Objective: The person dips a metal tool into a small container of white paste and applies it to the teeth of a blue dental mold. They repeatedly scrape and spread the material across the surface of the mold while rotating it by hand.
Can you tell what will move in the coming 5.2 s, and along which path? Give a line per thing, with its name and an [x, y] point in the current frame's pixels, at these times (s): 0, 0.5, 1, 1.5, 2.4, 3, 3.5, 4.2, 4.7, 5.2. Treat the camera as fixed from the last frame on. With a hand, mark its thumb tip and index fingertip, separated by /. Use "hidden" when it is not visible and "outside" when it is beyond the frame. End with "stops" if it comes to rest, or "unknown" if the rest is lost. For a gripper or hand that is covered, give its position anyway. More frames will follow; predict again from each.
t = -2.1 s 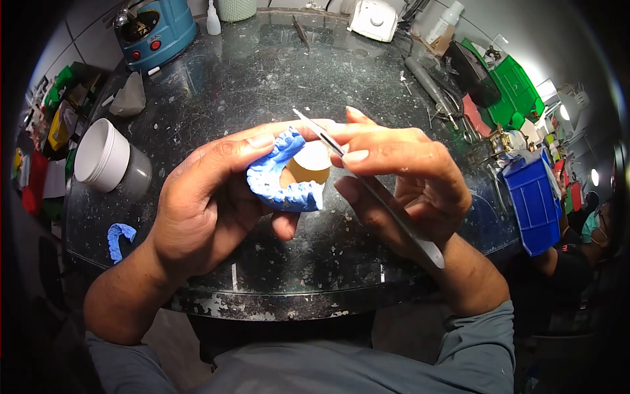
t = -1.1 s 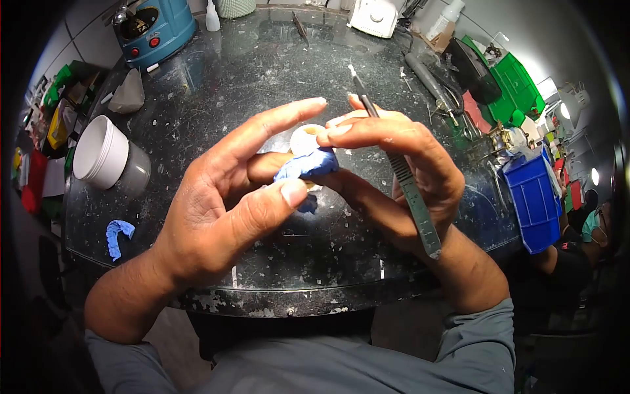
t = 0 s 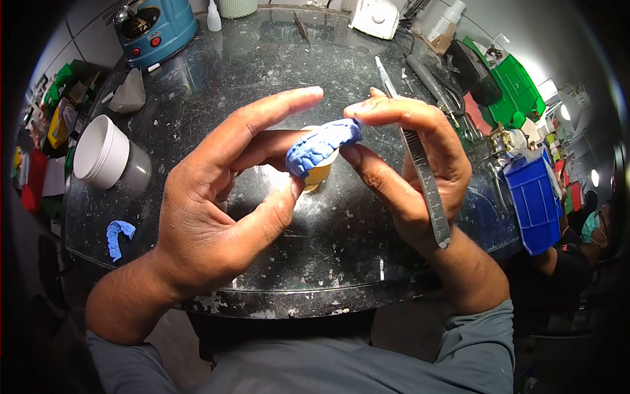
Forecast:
blue dental mold: [321, 145] [317, 141] [300, 126] [299, 127] [300, 132] [300, 133] [301, 134] [301, 135] [301, 135] [306, 150]
metal scalpel: [416, 154] [437, 149] [386, 194] [388, 196] [393, 195] [394, 193] [394, 193] [392, 194] [399, 195] [439, 201]
left hand: [295, 190]/[300, 94] [308, 188]/[315, 116] [294, 166]/[299, 105] [292, 165]/[298, 104] [294, 170]/[299, 109] unknown
right hand: [356, 156]/[371, 115] [423, 161]/[402, 83] [345, 172]/[364, 154] [346, 183]/[361, 158] [357, 179]/[368, 158] [358, 179]/[363, 157] [355, 178]/[362, 156] [355, 180]/[363, 157] [358, 179]/[366, 157] [372, 187]/[371, 134]

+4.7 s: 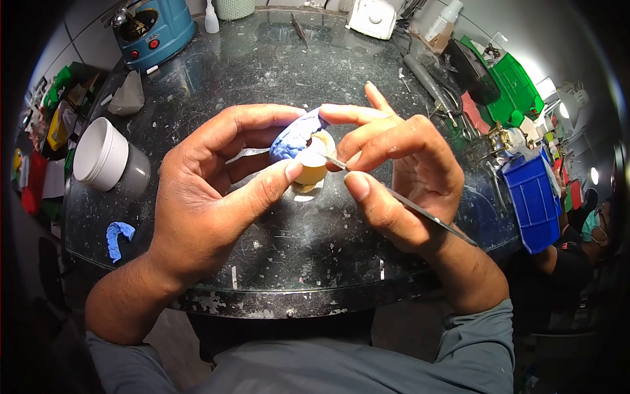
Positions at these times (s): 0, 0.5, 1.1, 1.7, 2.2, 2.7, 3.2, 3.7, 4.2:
blue dental mold: [296, 136] [301, 150] [304, 141] [302, 134] [303, 135] [299, 147] [297, 142] [307, 134] [312, 128]
metal scalpel: [394, 194] [434, 200] [393, 201] [420, 169] [413, 161] [384, 166] [390, 170] [387, 184] [388, 172]
left hand: [293, 173]/[295, 114] [302, 179]/[304, 125] [299, 175]/[302, 121] [295, 167]/[297, 111] [298, 166]/[301, 109] [304, 182]/[311, 119] [294, 180]/[306, 110] [269, 140]/[271, 91] [276, 157]/[284, 112]
right hand: [354, 179]/[360, 157] [366, 186]/[364, 134] [332, 192]/[326, 167] [366, 153]/[376, 128] [358, 139]/[359, 114] [329, 164]/[329, 126] [330, 159]/[332, 132] [325, 177]/[346, 153] [337, 160]/[349, 134]

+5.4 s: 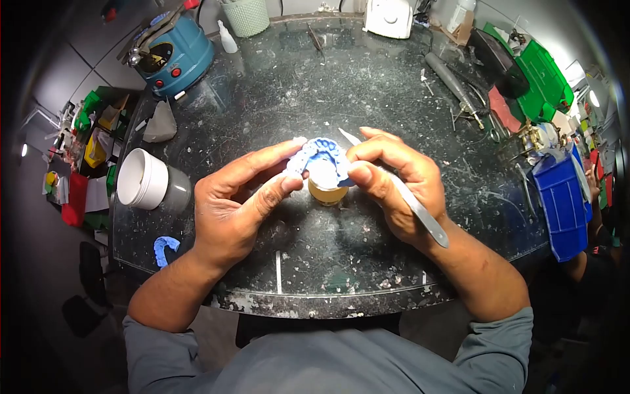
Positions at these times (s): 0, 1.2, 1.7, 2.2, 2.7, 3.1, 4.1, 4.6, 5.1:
blue dental mold: [321, 156] [274, 148] [286, 151] [291, 154] [284, 154] [289, 155] [291, 158] [297, 159] [308, 160]
metal scalpel: [397, 184] [372, 199] [371, 212] [368, 217] [370, 217] [371, 222] [379, 221] stops
left hand: [295, 182]/[291, 139] [290, 177]/[294, 149] [293, 188]/[298, 152] [296, 193]/[299, 154] [292, 193]/[295, 158] [291, 194]/[294, 152] [292, 200]/[292, 150] [295, 199]/[296, 150] [296, 197]/[305, 157]
right hand: [342, 179]/[346, 165] [347, 198]/[352, 172] [348, 202]/[347, 188] [348, 208]/[342, 196] stops

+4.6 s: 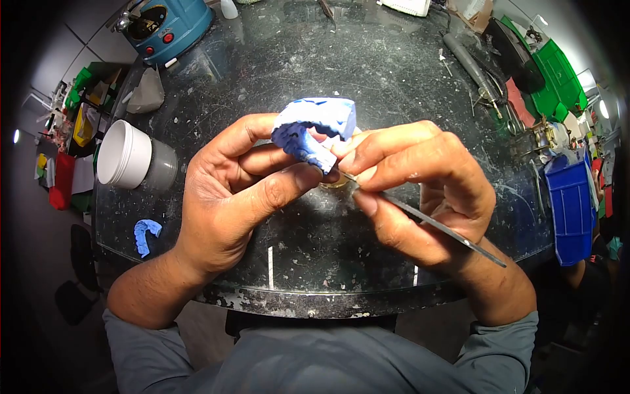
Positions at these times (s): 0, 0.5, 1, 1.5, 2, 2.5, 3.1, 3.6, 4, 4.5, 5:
blue dental mold: [305, 126] [320, 128] [300, 130] [265, 122] [271, 123] [275, 124] [265, 122] [272, 160] [271, 172] [272, 172] [277, 182]
metal scalpel: [413, 212] [417, 212] [415, 214] [432, 190] [431, 131] [423, 113] [441, 105] [402, 222] [405, 225] [411, 223] [405, 229]
left hand: [301, 178]/[304, 115] [303, 175]/[317, 125] [299, 182]/[301, 115] [290, 155]/[285, 117] [295, 149]/[288, 119] [299, 151]/[293, 124] [289, 145]/[284, 114] [309, 180]/[282, 145] [317, 191]/[281, 158] [316, 192]/[281, 157] [307, 199]/[278, 166]
right hand: [365, 194]/[369, 182] [365, 195]/[369, 180] [367, 195]/[373, 180] [382, 163]/[384, 144] [390, 145]/[389, 129] [395, 98]/[397, 115] [420, 106]/[407, 83] [369, 192]/[378, 175] [370, 191]/[376, 183] [370, 193]/[376, 185] [368, 192]/[374, 189]

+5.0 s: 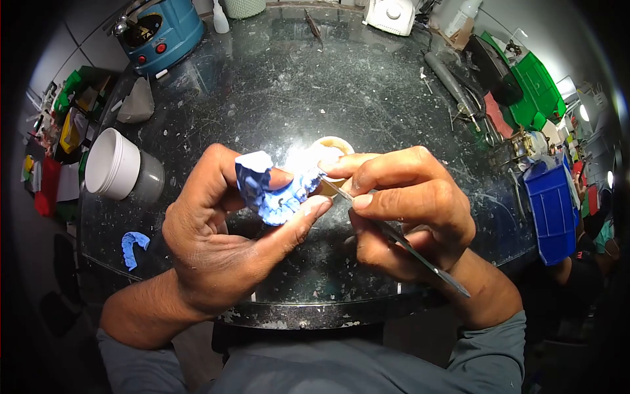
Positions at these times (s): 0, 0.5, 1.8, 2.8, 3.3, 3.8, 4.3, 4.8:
blue dental mold: [272, 194] [269, 191] [280, 193] [258, 162] [278, 171] [269, 167] [277, 174] [279, 177]
metal scalpel: [394, 234] [397, 234] [390, 237] [426, 182] [412, 134] [437, 141] [399, 218] [396, 224]
left hand: [299, 211]/[274, 179] [313, 210]/[276, 170] [301, 206]/[285, 182] [294, 174]/[270, 153] [304, 189]/[284, 162] [301, 186]/[279, 157] [306, 193]/[281, 161] [308, 196]/[282, 167]
right hand: [357, 203]/[366, 198] [358, 204]/[370, 201] [347, 217]/[357, 203] [387, 165]/[396, 146] [384, 116]/[382, 134] [401, 129]/[395, 110] [366, 198]/[356, 184] [361, 203]/[352, 189]

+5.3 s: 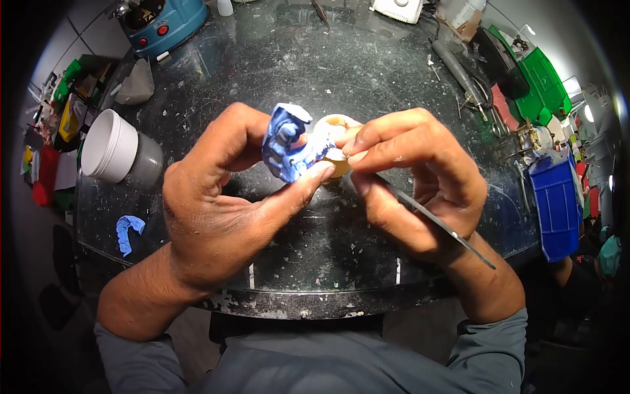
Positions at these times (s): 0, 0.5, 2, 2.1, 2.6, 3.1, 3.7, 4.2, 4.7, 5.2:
blue dental mold: [291, 150] [278, 124] [288, 130] [288, 128] [288, 126] [291, 130] [296, 128] [316, 145] [327, 146] [324, 141]
metal scalpel: [411, 203] [452, 160] [419, 155] [422, 170] [432, 127] [420, 108] [442, 82] [433, 166] [418, 174] [418, 173]
left hand: [309, 173]/[294, 142] [313, 149]/[292, 91] [315, 155]/[292, 73] [310, 151]/[295, 79] [304, 144]/[293, 85] [311, 147]/[296, 86] [315, 143]/[301, 91] [332, 165]/[320, 100] [327, 157]/[332, 112] [324, 152]/[326, 101]
right hand: [369, 181]/[363, 164] [414, 133]/[391, 80] [401, 157]/[408, 108] [385, 166]/[390, 126] [411, 105]/[391, 101] [413, 83]/[404, 97] [454, 56]/[411, 59] [410, 175]/[372, 112] [349, 194]/[364, 145] [354, 186]/[369, 142]

